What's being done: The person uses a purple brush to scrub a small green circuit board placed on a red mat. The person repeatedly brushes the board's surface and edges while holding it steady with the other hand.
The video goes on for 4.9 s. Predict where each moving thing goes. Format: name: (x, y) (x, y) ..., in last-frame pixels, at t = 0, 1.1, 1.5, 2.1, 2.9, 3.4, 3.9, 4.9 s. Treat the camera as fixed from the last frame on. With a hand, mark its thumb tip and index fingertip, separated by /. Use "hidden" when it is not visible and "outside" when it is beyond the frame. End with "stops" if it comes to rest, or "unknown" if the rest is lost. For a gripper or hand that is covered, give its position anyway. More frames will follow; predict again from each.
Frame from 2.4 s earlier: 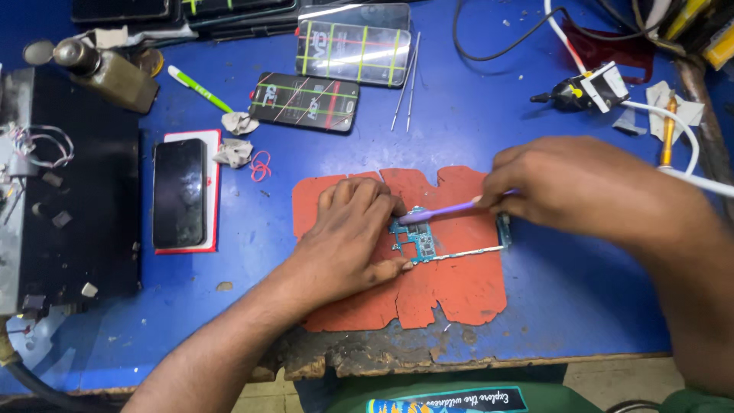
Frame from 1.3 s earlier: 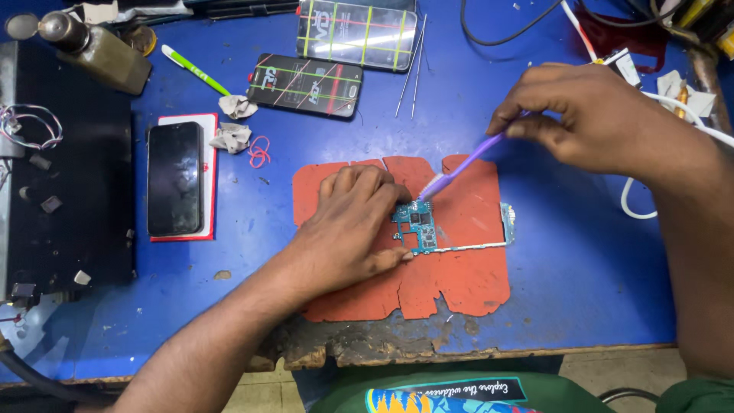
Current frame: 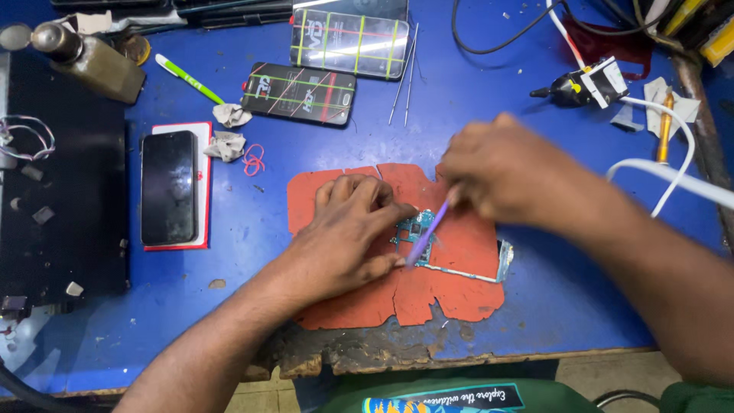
purple toothbrush: (436, 223) (417, 213) (435, 191) (423, 207) (449, 199) (464, 196) (438, 225) (443, 213)
right hand: (469, 192)/(461, 182) (446, 187)/(448, 178) (447, 187)/(450, 174) (455, 185)/(455, 176) (471, 184)/(471, 177) (467, 187)/(470, 176) (462, 202)/(471, 190) (461, 193)/(460, 188)

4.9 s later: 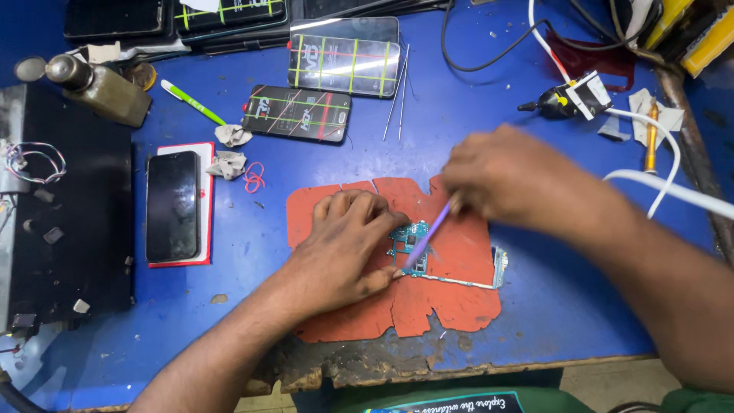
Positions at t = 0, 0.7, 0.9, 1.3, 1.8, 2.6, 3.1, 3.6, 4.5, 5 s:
purple toothbrush: (438, 221) (452, 200) (435, 224) (442, 210) (447, 200) (435, 212) (445, 211) (440, 217) (440, 222) (452, 213)
left hand: (395, 277)/(405, 218) (391, 278)/(403, 219) (393, 277)/(405, 217) (393, 280)/(405, 220) (397, 283)/(399, 220) (399, 286)/(395, 222) stops
right hand: (455, 202)/(454, 197) (462, 190)/(464, 178) (468, 201)/(465, 193) (463, 196)/(462, 193) (459, 191)/(460, 183) (464, 199)/(466, 191) (462, 221)/(463, 202) (457, 225)/(446, 207) (466, 227)/(446, 214) (486, 222)/(470, 208)

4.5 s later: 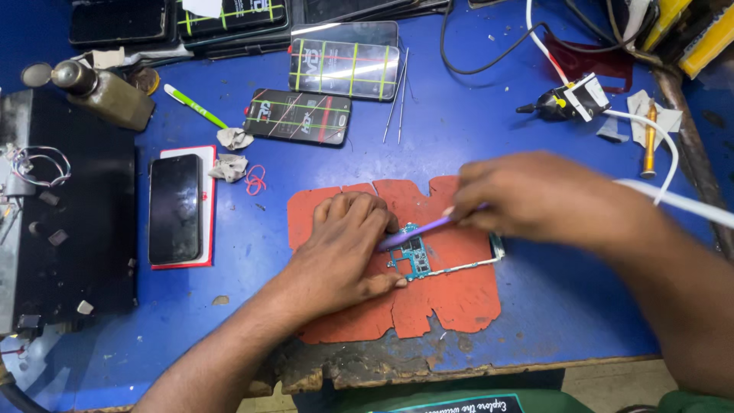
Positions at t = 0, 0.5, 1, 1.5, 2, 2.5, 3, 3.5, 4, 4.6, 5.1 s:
purple toothbrush: (438, 224) (450, 215) (436, 227) (455, 215) (438, 227) (457, 216) (445, 222) (439, 226) (456, 216) (446, 223) (455, 215)
right hand: (463, 229)/(443, 216) (484, 224)/(468, 209) (469, 231)/(449, 217) (478, 226)/(462, 212) (482, 228)/(463, 215) (483, 227)/(467, 213) (474, 227)/(456, 215) (476, 231)/(458, 217) (477, 230)/(461, 216) (479, 230)/(464, 214) (484, 224)/(470, 212)

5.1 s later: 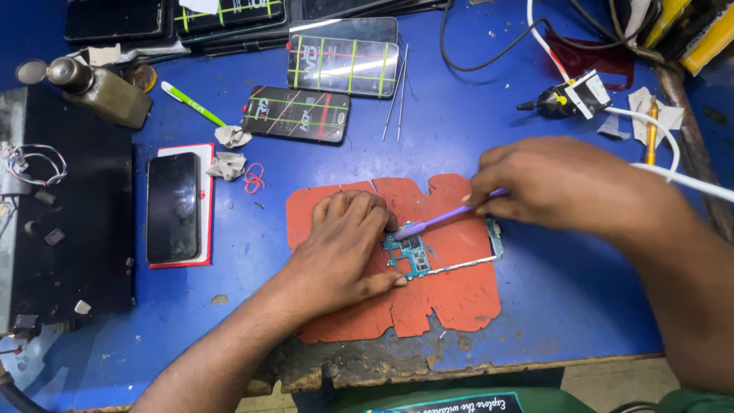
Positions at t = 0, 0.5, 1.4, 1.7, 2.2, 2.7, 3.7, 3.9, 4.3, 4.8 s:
purple toothbrush: (454, 213) (438, 225) (454, 214) (446, 223) (445, 221) (437, 228) (438, 226) (453, 217) (458, 216) (436, 230)
right hand: (483, 222)/(469, 210) (471, 230)/(452, 216) (474, 227)/(459, 214) (475, 231)/(456, 217) (473, 230)/(455, 216) (474, 231)/(455, 219) (473, 229)/(456, 217) (473, 229)/(458, 215) (480, 228)/(465, 213) (478, 232)/(462, 219)

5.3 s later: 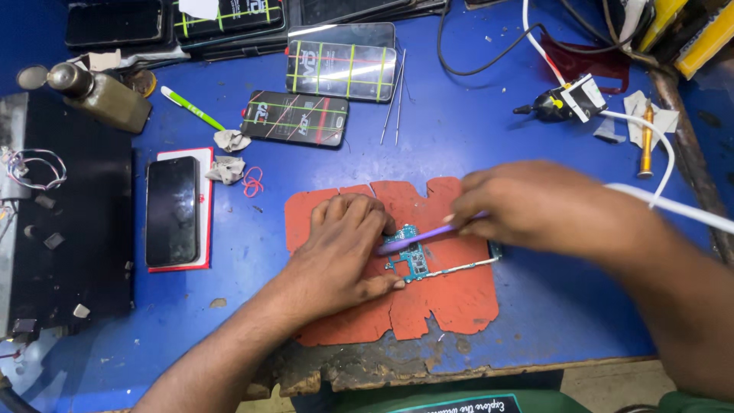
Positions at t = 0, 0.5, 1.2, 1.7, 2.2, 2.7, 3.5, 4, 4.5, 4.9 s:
purple toothbrush: (439, 231) (454, 222) (451, 224) (436, 230) (434, 232) (454, 222) (454, 221) (434, 234) (448, 227) (459, 221)
right hand: (464, 237)/(447, 223) (474, 234)/(461, 220) (475, 235)/(460, 223) (465, 238)/(448, 224) (472, 237)/(453, 225) (475, 235)/(462, 222) (478, 232)/(464, 219) (468, 240)/(452, 228) (475, 234)/(455, 222) (481, 232)/(466, 219)

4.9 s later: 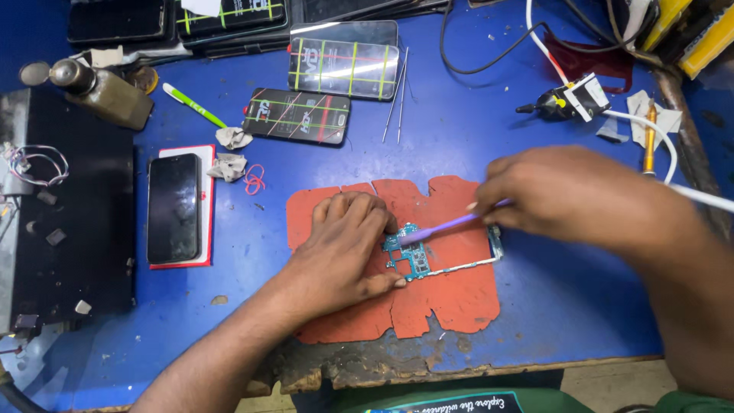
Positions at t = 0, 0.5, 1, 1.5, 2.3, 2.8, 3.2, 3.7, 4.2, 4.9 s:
purple toothbrush: (459, 220) (443, 224) (437, 231) (464, 218) (477, 193) (440, 210) (434, 225) (425, 248) (446, 207) (435, 214)
left hand: (399, 288)/(389, 229) (400, 288)/(388, 227) (399, 288)/(389, 227) (398, 286)/(388, 225) (398, 287)/(390, 224) (391, 282)/(404, 224) (388, 277)/(407, 225) (390, 277)/(409, 225) (387, 278)/(407, 226) (387, 282)/(401, 226)
right hand: (481, 231)/(466, 218) (474, 230)/(455, 219) (477, 235)/(458, 225) (486, 227)/(475, 215) (521, 196)/(504, 177) (463, 208)/(462, 188) (458, 209)/(447, 204) (466, 219)/(436, 211) (457, 188)/(455, 188) (463, 202)/(456, 196)

